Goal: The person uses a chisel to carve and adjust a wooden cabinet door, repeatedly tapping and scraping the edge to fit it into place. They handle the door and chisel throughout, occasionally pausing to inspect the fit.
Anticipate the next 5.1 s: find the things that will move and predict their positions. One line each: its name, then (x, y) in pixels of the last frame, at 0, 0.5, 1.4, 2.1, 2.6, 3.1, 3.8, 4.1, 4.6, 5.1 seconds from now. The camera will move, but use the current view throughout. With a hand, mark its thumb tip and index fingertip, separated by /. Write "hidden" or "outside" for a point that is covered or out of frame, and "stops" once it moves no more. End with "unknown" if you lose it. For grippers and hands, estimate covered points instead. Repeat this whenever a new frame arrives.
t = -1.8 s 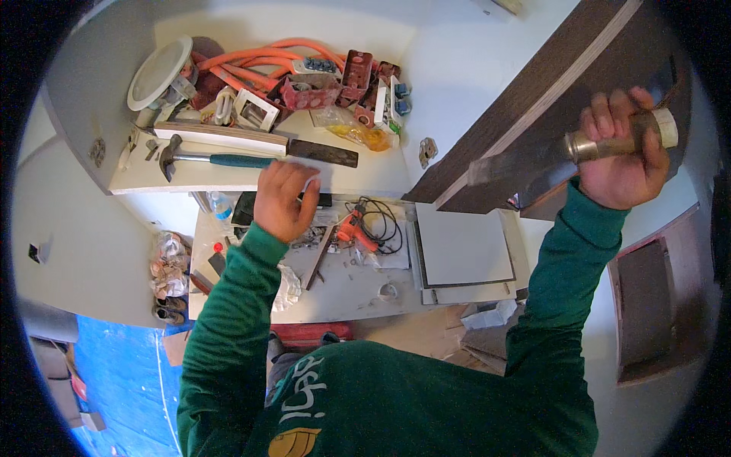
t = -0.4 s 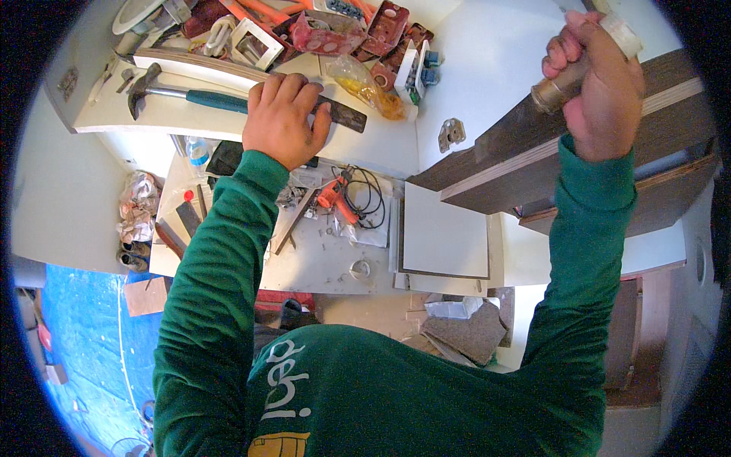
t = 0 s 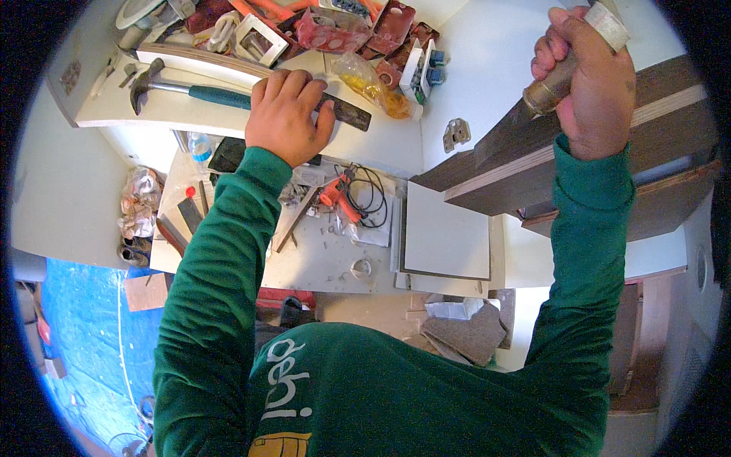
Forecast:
wood-handled chisel with white cap: (545, 94) (543, 97) (564, 110) (542, 105) (548, 102) (532, 96) (558, 98) (554, 99) (553, 117) (554, 121)
right hand: (572, 16)/(578, 26) (568, 20)/(575, 33) (612, 34)/(619, 28) (582, 16)/(593, 9) (587, 17)/(598, 10) (555, 1)/outside (587, 14)/(599, 7) (585, 17)/(599, 12) (598, 48)/(613, 43) (596, 49)/(608, 54)

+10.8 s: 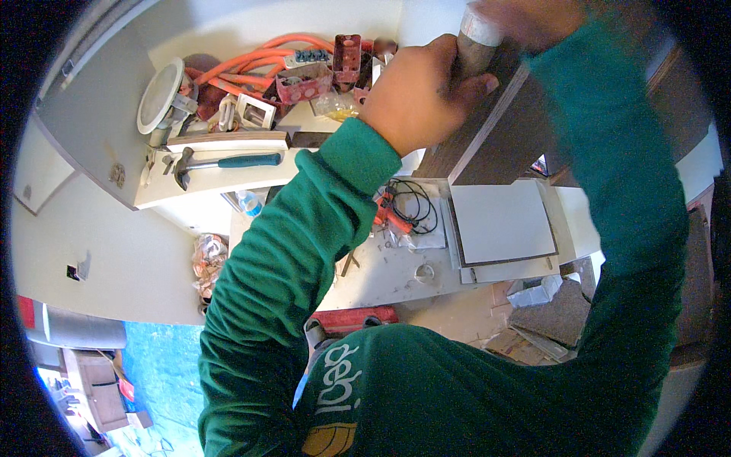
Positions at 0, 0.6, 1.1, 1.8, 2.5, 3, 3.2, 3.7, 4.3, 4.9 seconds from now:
wood-handled chisel with white cap: (471, 57) (457, 64) (457, 74) (452, 80) (437, 79) (480, 232) (494, 254) (512, 262) (522, 256) (554, 178)
left hand: (484, 86)/(456, 68) (485, 90)/(444, 76) (484, 97)/(448, 80) (474, 101)/(442, 87) (470, 104)/(441, 87) (494, 246)/(481, 217) (431, 179)/(422, 161) (416, 150)/(412, 151) (394, 174)/(403, 153) (316, 171)/(321, 152)

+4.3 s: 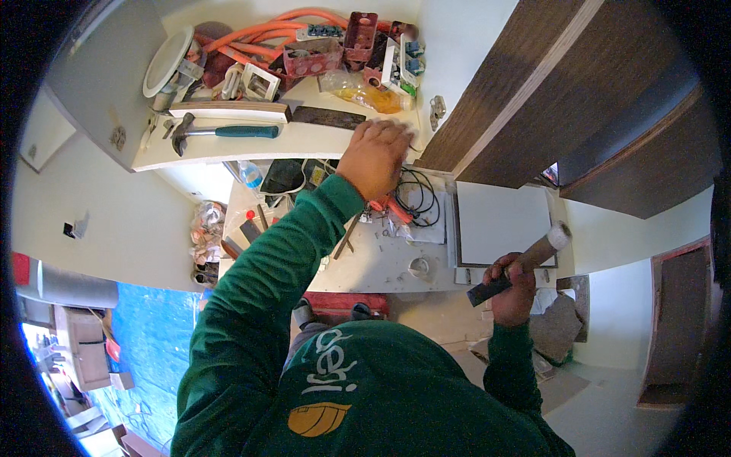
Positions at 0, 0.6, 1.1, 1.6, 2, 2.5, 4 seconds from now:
wood-handled chisel with white cap: (520, 266) (566, 188) (498, 73) (474, 59) (474, 54) (452, 64) (455, 70)
left hand: (396, 160)/(408, 139) (314, 148)/(321, 129) (240, 97)/(227, 81) (235, 99)/(220, 83) stops
right hand: (515, 270)/(511, 264) (579, 182)/(574, 148) (525, 21)/(508, 13) outside/(473, 12) outside/(465, 8) outside/(458, 16) outside/(453, 18)

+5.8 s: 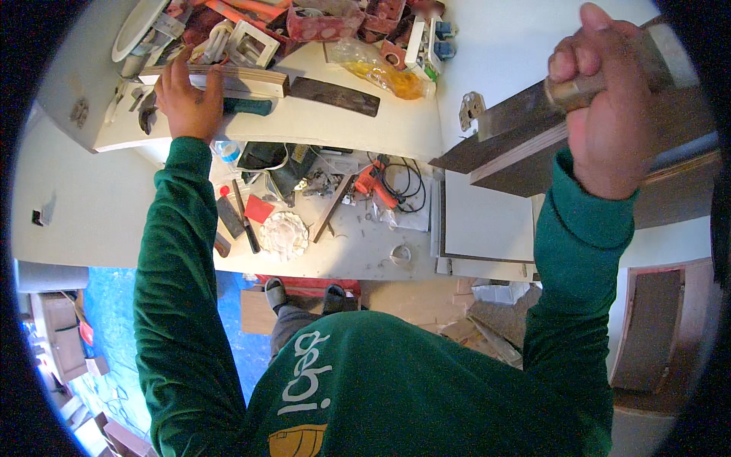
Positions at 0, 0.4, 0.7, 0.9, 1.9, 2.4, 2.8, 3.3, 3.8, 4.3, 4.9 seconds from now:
wood-handled chisel with white cap: (573, 91) (540, 99) (548, 84) (546, 86) (555, 84) (524, 105) (527, 100) (539, 99) (505, 105) (544, 99) (515, 105)
right hand: (565, 16)/(575, 46) (526, 23)/(543, 36) (527, 7)/(546, 26) (537, 15)/(552, 35) (534, 13)/(556, 39) (526, 26)/(537, 45) (534, 27)/(539, 40) (523, 31)/(539, 48) (489, 36)/(510, 50) (509, 38)/(530, 58) (489, 46)/(509, 55)

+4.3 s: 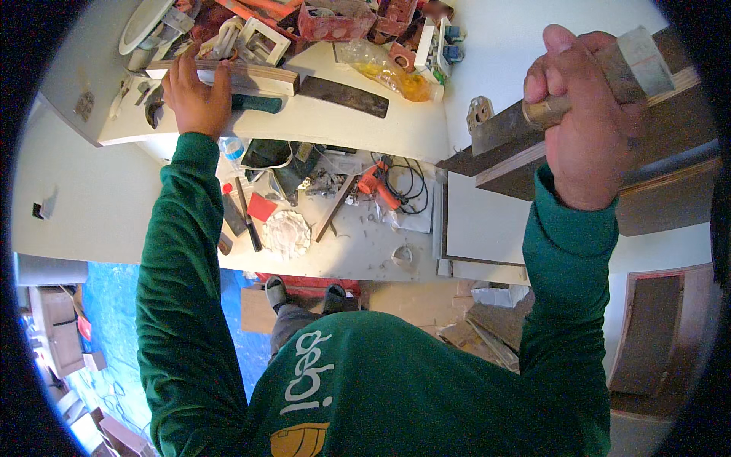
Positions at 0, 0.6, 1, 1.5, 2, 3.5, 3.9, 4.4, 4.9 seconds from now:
wood-handled chisel with white cap: (552, 109) (525, 114) (529, 115) (492, 110) (512, 97) (511, 114) (508, 125) (520, 127) (444, 280)
left hand: (223, 63)/(200, 42) (224, 62)/(201, 41) (224, 62)/(201, 41) (224, 62)/(201, 40) (223, 62)/(200, 40) (223, 62)/(199, 40) (223, 62)/(200, 40) (223, 61)/(200, 40) (250, 70)/(237, 35)
right hand: (521, 49)/(539, 69) (501, 56)/(519, 65) (494, 51)/(514, 64) (464, 53)/(483, 65) (467, 44)/(489, 58) (482, 67)/(501, 78) (479, 83)/(494, 93) (493, 76)/(513, 86) (429, 294)/(436, 291)

